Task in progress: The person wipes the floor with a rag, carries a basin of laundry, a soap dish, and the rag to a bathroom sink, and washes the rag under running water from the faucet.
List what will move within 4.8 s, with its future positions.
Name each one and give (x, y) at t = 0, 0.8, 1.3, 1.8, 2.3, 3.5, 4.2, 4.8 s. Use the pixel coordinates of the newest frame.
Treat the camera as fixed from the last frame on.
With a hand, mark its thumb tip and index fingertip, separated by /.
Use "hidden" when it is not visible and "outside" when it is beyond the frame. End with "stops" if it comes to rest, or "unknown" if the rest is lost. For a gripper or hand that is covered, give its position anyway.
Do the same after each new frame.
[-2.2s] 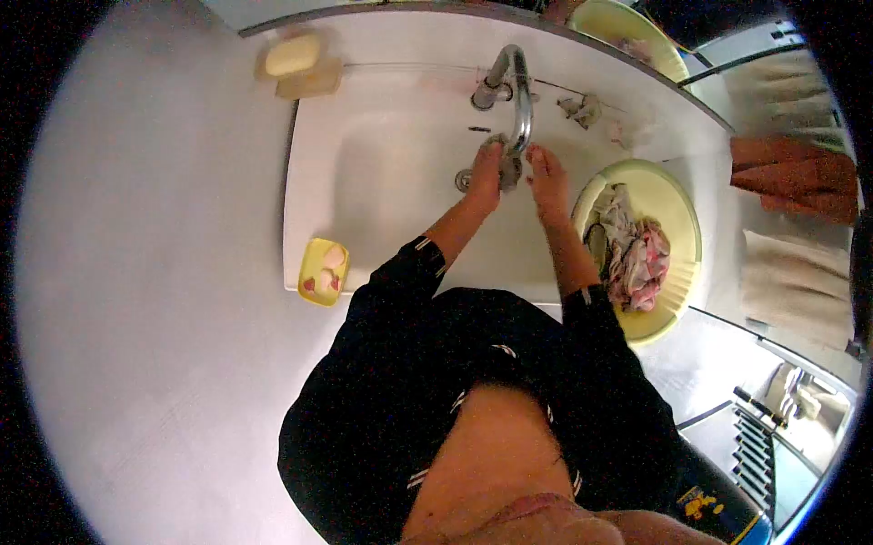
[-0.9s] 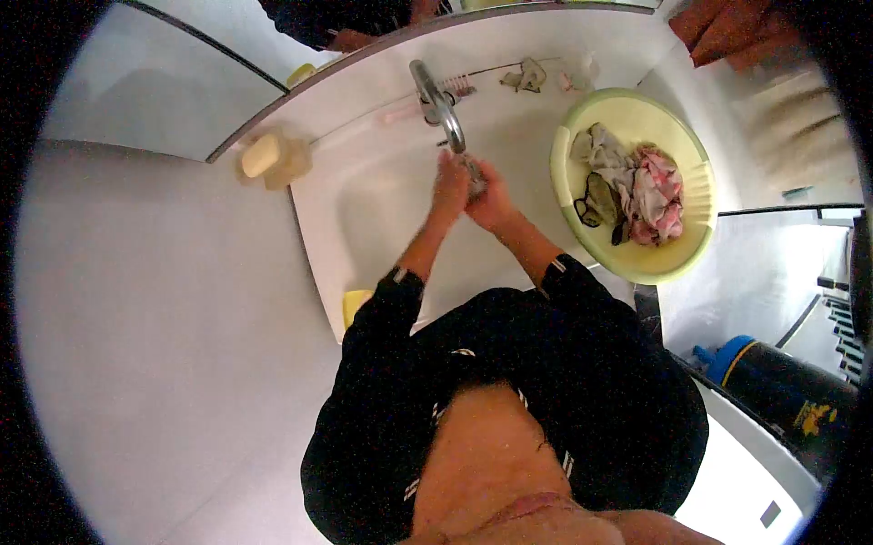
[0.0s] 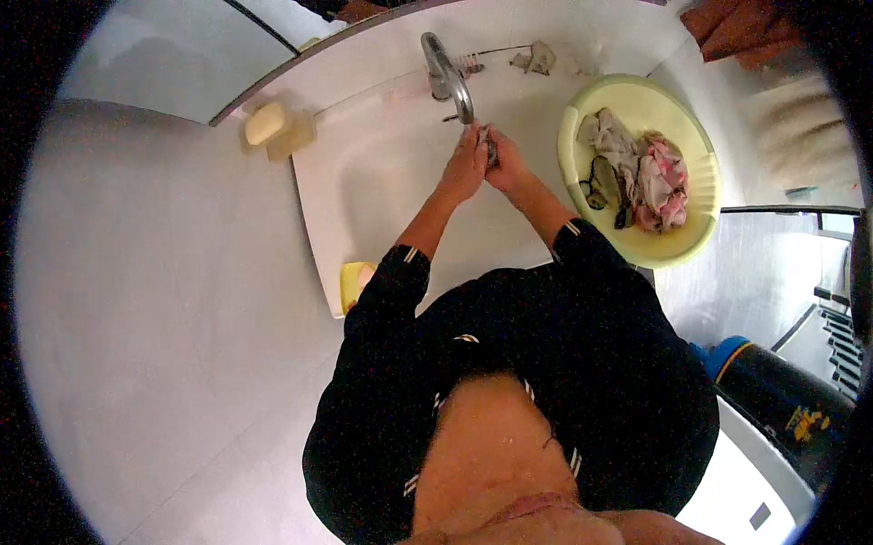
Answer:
small gray rag: (487, 146) (468, 141) (459, 132) (466, 157) (490, 157) (468, 165) (473, 176) hidden
left hand: (483, 143)/(476, 120) (467, 121)/(471, 120) (416, 112)/(416, 118) (427, 120)/(422, 125) (480, 189)/(481, 188) (439, 177)/(441, 172) (451, 167)/(455, 168) (525, 184)/(510, 181)
right hand: (488, 127)/(473, 127) (466, 109)/(456, 117) (478, 112)/(475, 117) (493, 128)/(505, 119) (496, 134)/(486, 130) (497, 120)/(497, 121) (483, 152)/(479, 153) (497, 174)/(487, 173)

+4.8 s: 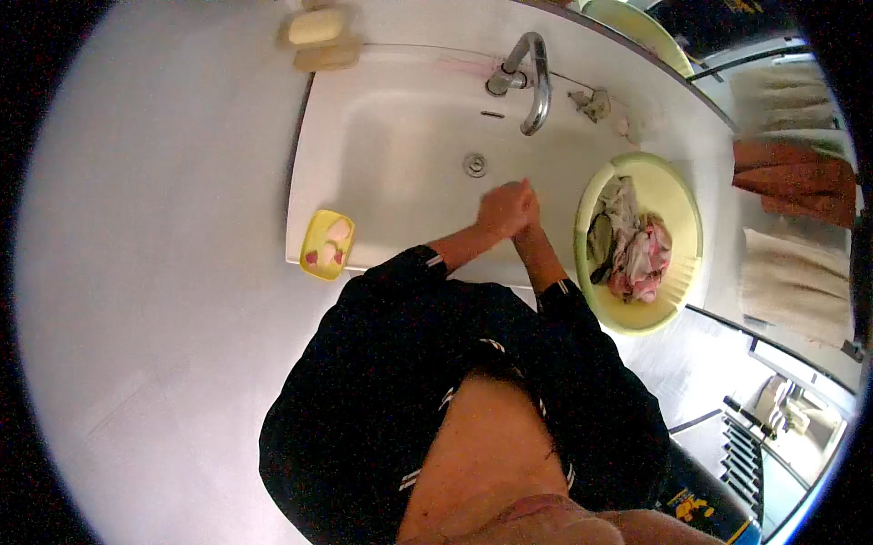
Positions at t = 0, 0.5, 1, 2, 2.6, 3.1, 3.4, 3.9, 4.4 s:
small gray rag: hidden hidden (535, 152) (502, 150) (501, 166) (502, 135) (505, 147) (499, 158) (489, 182)
left hand: (541, 211)/(527, 201) (535, 192)/(529, 185) (531, 160)/(524, 137) (517, 167)/(511, 160) (492, 173)/(487, 166) (502, 144)/(497, 140) (463, 126)/(476, 125) (460, 154)/(458, 137) (486, 178)/(489, 169)
right hand: (515, 188)/(504, 182) (533, 161)/(516, 153) (539, 137)/(520, 128) (513, 137)/(506, 125) (495, 179)/(499, 160) (523, 138)/(526, 137) (549, 142)/(543, 142) (543, 147)/(535, 140) (487, 186)/(480, 158)

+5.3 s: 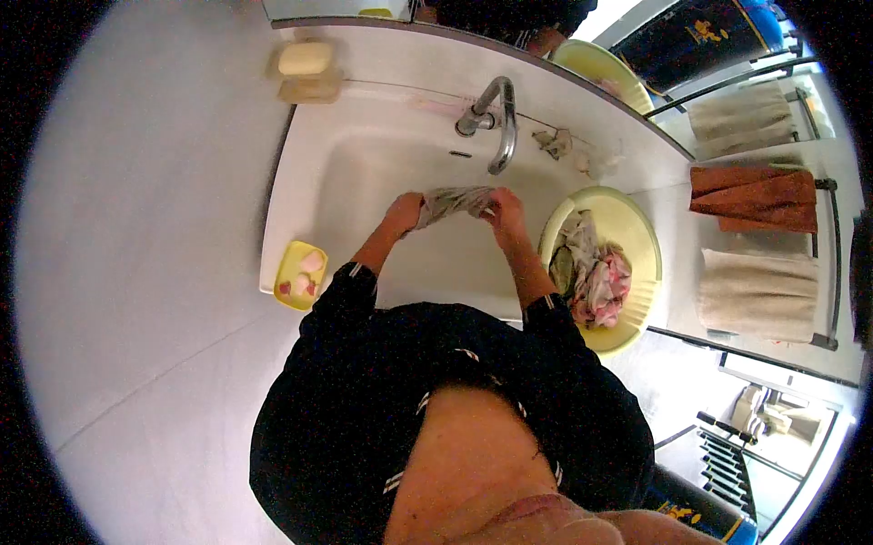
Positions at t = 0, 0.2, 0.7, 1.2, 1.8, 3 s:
left hand: (422, 207)/(422, 198) (433, 182)/(436, 179) (446, 179)/(463, 183) (452, 220)/(454, 213) (474, 218)/(474, 208) (465, 234)/(464, 228)
right hand: (495, 191)/(491, 191) (480, 189)/(477, 188) (456, 206)/(458, 194) (507, 133)/(507, 124) (475, 217)/(464, 212) (456, 245)/(461, 241)

